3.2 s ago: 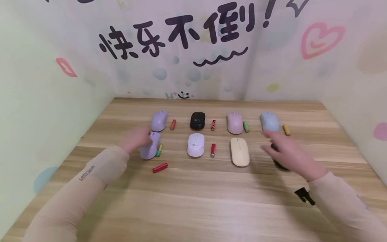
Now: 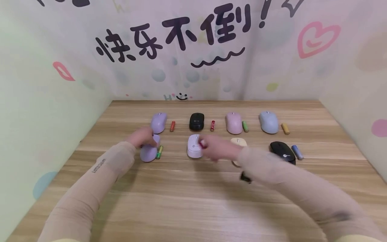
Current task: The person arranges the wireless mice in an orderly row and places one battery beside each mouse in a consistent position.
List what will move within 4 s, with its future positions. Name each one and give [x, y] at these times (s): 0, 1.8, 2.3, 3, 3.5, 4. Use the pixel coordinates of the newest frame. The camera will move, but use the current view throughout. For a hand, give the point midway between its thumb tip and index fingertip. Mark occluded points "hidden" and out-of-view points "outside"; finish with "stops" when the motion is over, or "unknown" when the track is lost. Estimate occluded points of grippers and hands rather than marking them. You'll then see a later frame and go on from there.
red battery: [201, 144] [257, 153] stops
green and yellow battery: [160, 152] [160, 152] [161, 153] [163, 156] [168, 153] [169, 154]
right hand: [202, 150] [258, 146] [275, 144] [276, 144] stops

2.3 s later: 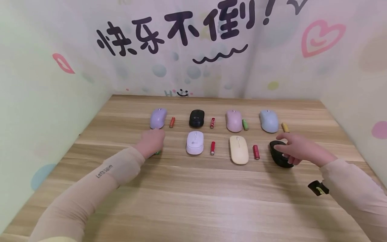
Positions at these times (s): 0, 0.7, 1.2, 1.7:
green and yellow battery: [160, 149] [162, 151] [167, 149] [168, 150]

